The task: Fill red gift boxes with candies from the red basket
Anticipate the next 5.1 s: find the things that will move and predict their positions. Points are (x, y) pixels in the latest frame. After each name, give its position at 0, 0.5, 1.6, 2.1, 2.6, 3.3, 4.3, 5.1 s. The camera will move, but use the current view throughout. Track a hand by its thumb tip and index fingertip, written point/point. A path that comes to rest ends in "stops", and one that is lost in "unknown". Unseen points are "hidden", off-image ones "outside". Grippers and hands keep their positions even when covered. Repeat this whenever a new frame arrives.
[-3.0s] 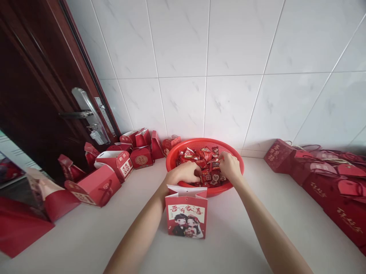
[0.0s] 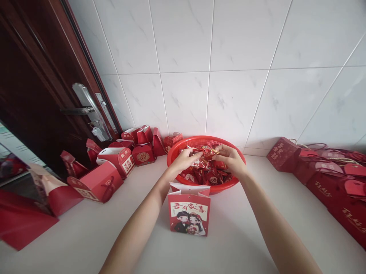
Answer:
red plastic basket of candies: (206, 164) (206, 164) (211, 167) (209, 157) (206, 150) (206, 152) stops
left hand: (204, 152)/(201, 155) (200, 154)/(199, 154) (200, 178)/(204, 165) (199, 173)/(204, 161) (200, 164)/(204, 153) (201, 161)/(205, 155) (210, 173)/(212, 166) (199, 145)/(201, 142)
right hand: (211, 156)/(216, 154) (217, 153)/(218, 155) (212, 182)/(207, 188) (209, 176)/(206, 180) (207, 165)/(205, 167) (216, 158)/(215, 160) (231, 148)/(232, 152) (226, 146)/(225, 149)

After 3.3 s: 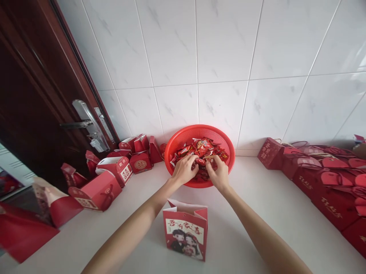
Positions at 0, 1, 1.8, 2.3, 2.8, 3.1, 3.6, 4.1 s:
left hand: (195, 164)/(199, 159) (205, 175)/(206, 169) (193, 150)/(195, 147) (198, 164)/(203, 166) (190, 155)/(202, 151) (193, 159)/(201, 148) (200, 164)/(199, 166) (207, 156)/(201, 160)
right hand: (208, 161)/(208, 163) (222, 151)/(223, 155) (216, 149)/(216, 152) stops

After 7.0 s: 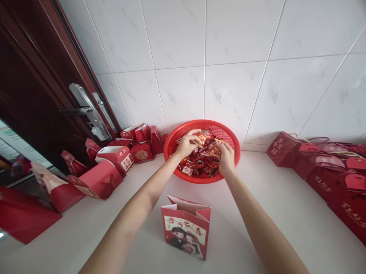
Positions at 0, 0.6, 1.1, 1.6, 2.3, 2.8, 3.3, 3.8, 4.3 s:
red candy packet with white lettering: hidden hidden hidden hidden (203, 143) (205, 140) (206, 141) (210, 141) (216, 144)
left hand: (203, 145)/(200, 146) (198, 146)/(205, 144) (202, 159)/(206, 155) (199, 145)/(203, 145) (205, 142)/(207, 141) (206, 147)/(208, 137) (210, 147)/(210, 144) (210, 146)/(212, 143) (203, 149)/(200, 158)

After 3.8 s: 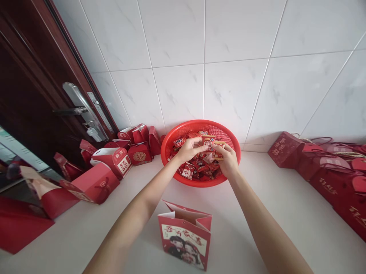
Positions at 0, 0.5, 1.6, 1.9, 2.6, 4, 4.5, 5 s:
bunch of red and gold wrapped candies: (218, 148) (218, 148) (221, 148) (221, 148) (221, 148) (222, 150) (223, 148) (226, 148)
red candy packet with white lettering: (210, 142) (216, 145) (221, 144) (221, 144) (221, 144) hidden hidden hidden
left hand: (210, 148)/(212, 144) (202, 150)/(200, 159) (205, 174)/(215, 160) (207, 175)/(211, 166) (210, 180)/(216, 162) (210, 143)/(209, 148) (210, 142)/(209, 146) (214, 149)/(209, 155)
right hand: (212, 145)/(214, 144) (214, 143)/(219, 146) (219, 142)/(224, 145) (219, 142)/(224, 146) (219, 143)/(223, 145) (215, 144)/(217, 143) (212, 144)/(218, 143) (215, 143)/(222, 142)

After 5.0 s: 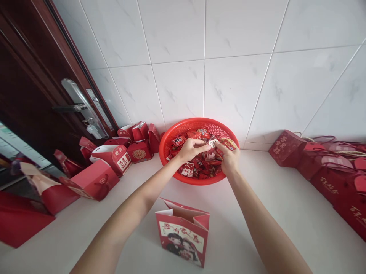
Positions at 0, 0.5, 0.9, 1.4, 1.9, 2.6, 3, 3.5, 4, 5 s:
left hand: (213, 147)/(208, 153) (210, 144)/(210, 147) (210, 143)/(207, 149) (210, 143)/(205, 150) (207, 139)/(198, 148) (199, 147)/(201, 143) (202, 174)/(211, 162) (206, 175)/(217, 162) (211, 169)/(220, 160) (198, 161)/(197, 164)

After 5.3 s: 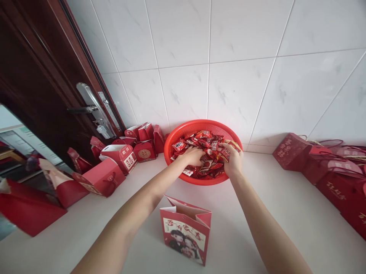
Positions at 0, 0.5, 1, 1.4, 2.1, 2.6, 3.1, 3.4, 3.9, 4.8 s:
bunch of red and gold wrapped candies: (228, 149) (228, 149) (229, 149) (227, 148) (229, 149) (227, 148) (225, 149) (222, 150) (219, 150) (219, 151)
pink and red cartoon candy packet: hidden hidden (212, 146) (208, 147) (204, 161) (207, 159) hidden hidden hidden hidden
white and red candy packet: hidden hidden hidden hidden hidden hidden (190, 159) (194, 154) (201, 151) (203, 143)
left hand: (201, 164)/(203, 162) (204, 164)/(204, 160) (210, 142)/(206, 144) (210, 140)/(209, 141) (195, 157)/(194, 161) (201, 158)/(195, 159) (197, 164)/(192, 164) (198, 148)/(196, 157) (201, 154)/(203, 147) (199, 142)/(199, 139)
right hand: (222, 143)/(225, 142) (221, 143)/(225, 142) (219, 143)/(224, 141) (213, 146)/(220, 143) (221, 145)/(225, 143) (218, 146)/(222, 144) (216, 145)/(220, 144) (211, 146)/(216, 145) (206, 152)/(210, 147) (206, 149)/(209, 146)

